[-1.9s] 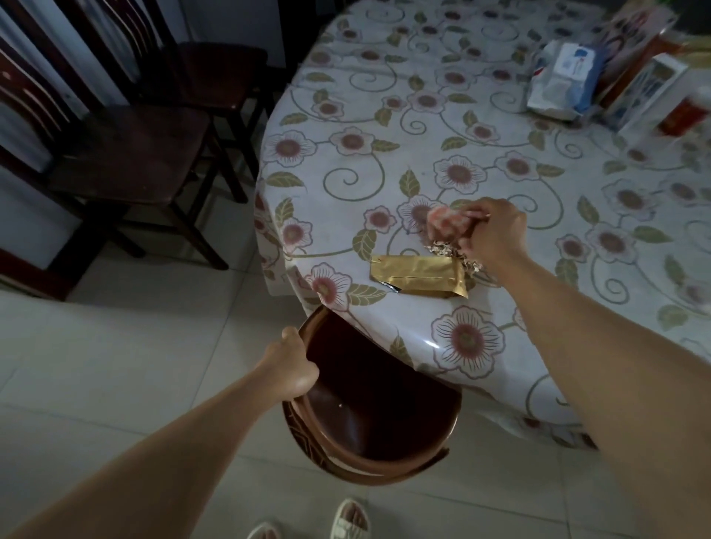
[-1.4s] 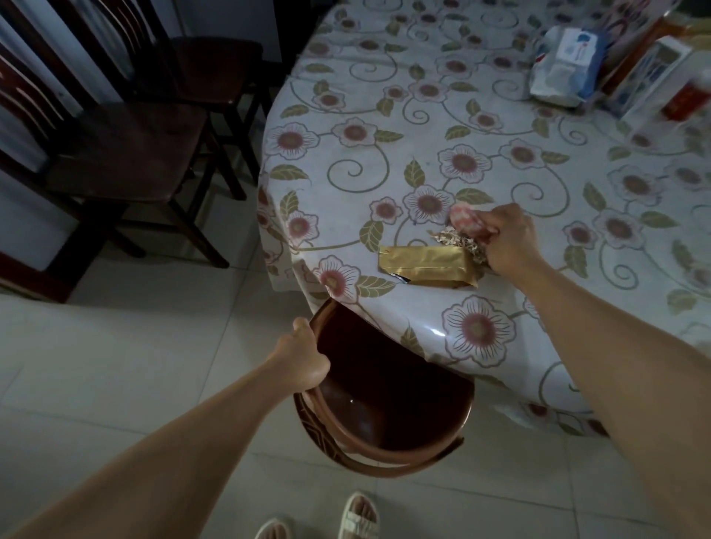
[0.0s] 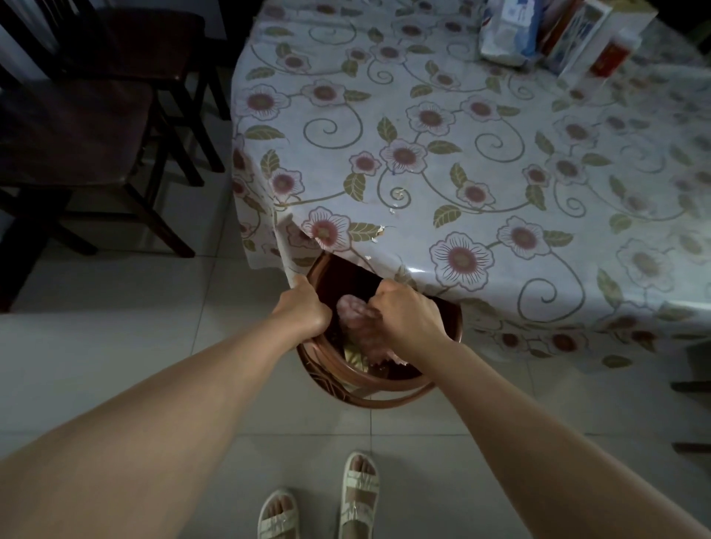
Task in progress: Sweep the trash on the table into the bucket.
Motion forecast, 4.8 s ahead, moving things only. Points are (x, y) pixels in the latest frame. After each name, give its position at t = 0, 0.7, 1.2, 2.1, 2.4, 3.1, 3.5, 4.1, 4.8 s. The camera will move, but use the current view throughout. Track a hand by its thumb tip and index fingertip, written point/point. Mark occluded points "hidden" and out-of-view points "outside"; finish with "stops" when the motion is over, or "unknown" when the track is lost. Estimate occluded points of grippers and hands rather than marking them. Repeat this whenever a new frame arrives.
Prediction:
brown plastic bucket: (378, 331) (379, 334) (376, 336) (375, 330) (367, 323) (370, 323) (357, 336) (364, 343) (356, 331)
pink striped cloth: (362, 325) (376, 360) (366, 321) (421, 260) (459, 173) (361, 231) (334, 317) (367, 321) (434, 269)
gold foil wrapper: (358, 357) (352, 350) (366, 370) (353, 347) (346, 340) (352, 340) (339, 359) (344, 361) (335, 349)
pile of seed shells: hidden hidden hidden (374, 344) (367, 339) (373, 343) (361, 371) (367, 374) (355, 346)
left hand: (317, 308)/(298, 278) (312, 315)/(305, 277) (320, 314)/(297, 284) (304, 303)/(300, 283) (300, 294)/(293, 271) (303, 298)/(300, 272) (292, 313)/(284, 286) (303, 320)/(287, 290) (291, 307)/(283, 282)
right hand: (375, 297)/(376, 301) (377, 337)/(375, 338) (387, 300)/(379, 287) (456, 247)/(449, 240) (470, 177)/(478, 167) (384, 228)/(349, 212) (362, 324)/(354, 322) (394, 328)/(399, 330) (434, 263)/(428, 272)

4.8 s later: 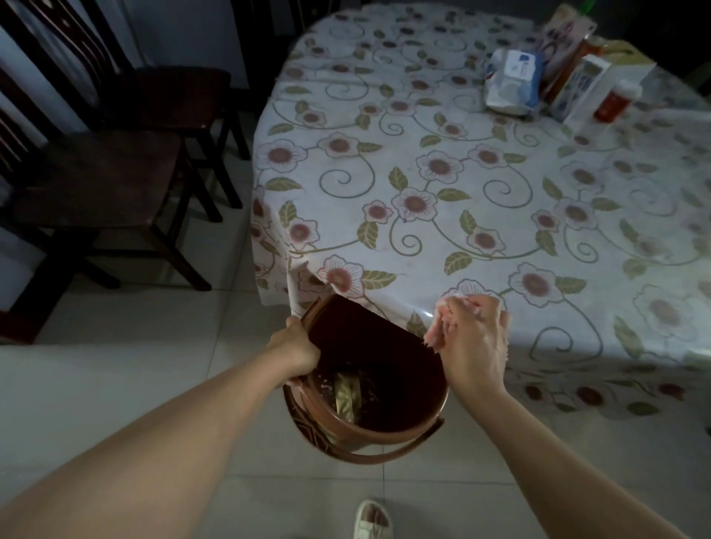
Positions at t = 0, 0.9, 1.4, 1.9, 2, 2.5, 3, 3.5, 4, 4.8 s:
brown plastic bucket: (369, 378) (317, 362) (304, 366) (294, 380) (292, 387) (281, 398) (278, 432) (273, 439) (278, 440) (270, 452)
pink striped cloth: (447, 320) (333, 361) (315, 363) (320, 345) (306, 354) (290, 382) (284, 413) (273, 427) (283, 438) (275, 444)
gold foil wrapper: (348, 396) (259, 370) (225, 397) (187, 451) (180, 461) (200, 499) (217, 515) (228, 474) (239, 460) (242, 500)
pile of seed shells: (368, 393) (318, 396) (305, 399) (288, 406) (287, 412) (291, 425) (284, 453) (275, 447) (265, 455) (261, 473)
left hand: (305, 353)/(297, 326) (255, 343)/(255, 321) (238, 341)/(226, 312) (221, 357)/(208, 323) (217, 359)/(202, 325) (197, 396)/(176, 359) (213, 450)/(193, 441) (228, 470)/(217, 464) (240, 479)/(235, 464) (235, 467)/(237, 447)
right hand: (447, 314)/(441, 323) (321, 330)/(305, 333) (334, 343)/(324, 340) (337, 315)/(332, 308) (336, 334)/(329, 338) (295, 362)/(306, 360) (289, 389)/(289, 391) (281, 410)/(285, 413) (288, 419)/(288, 422) (289, 438)/(283, 440)

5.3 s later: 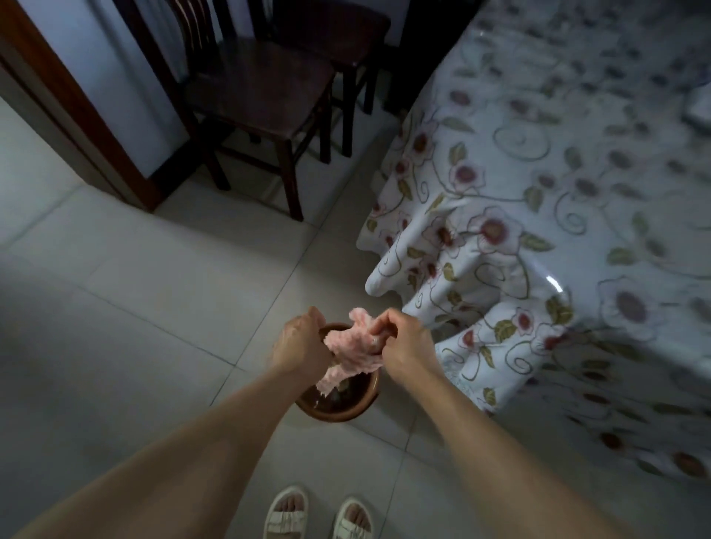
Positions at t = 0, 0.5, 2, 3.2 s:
pink striped cloth: (352, 349) (450, 254) outside outside
left hand: (325, 343)/(323, 323) (437, 248)/(433, 211) outside outside
right hand: (397, 342)/(371, 336) (549, 245)/(507, 214) outside outside

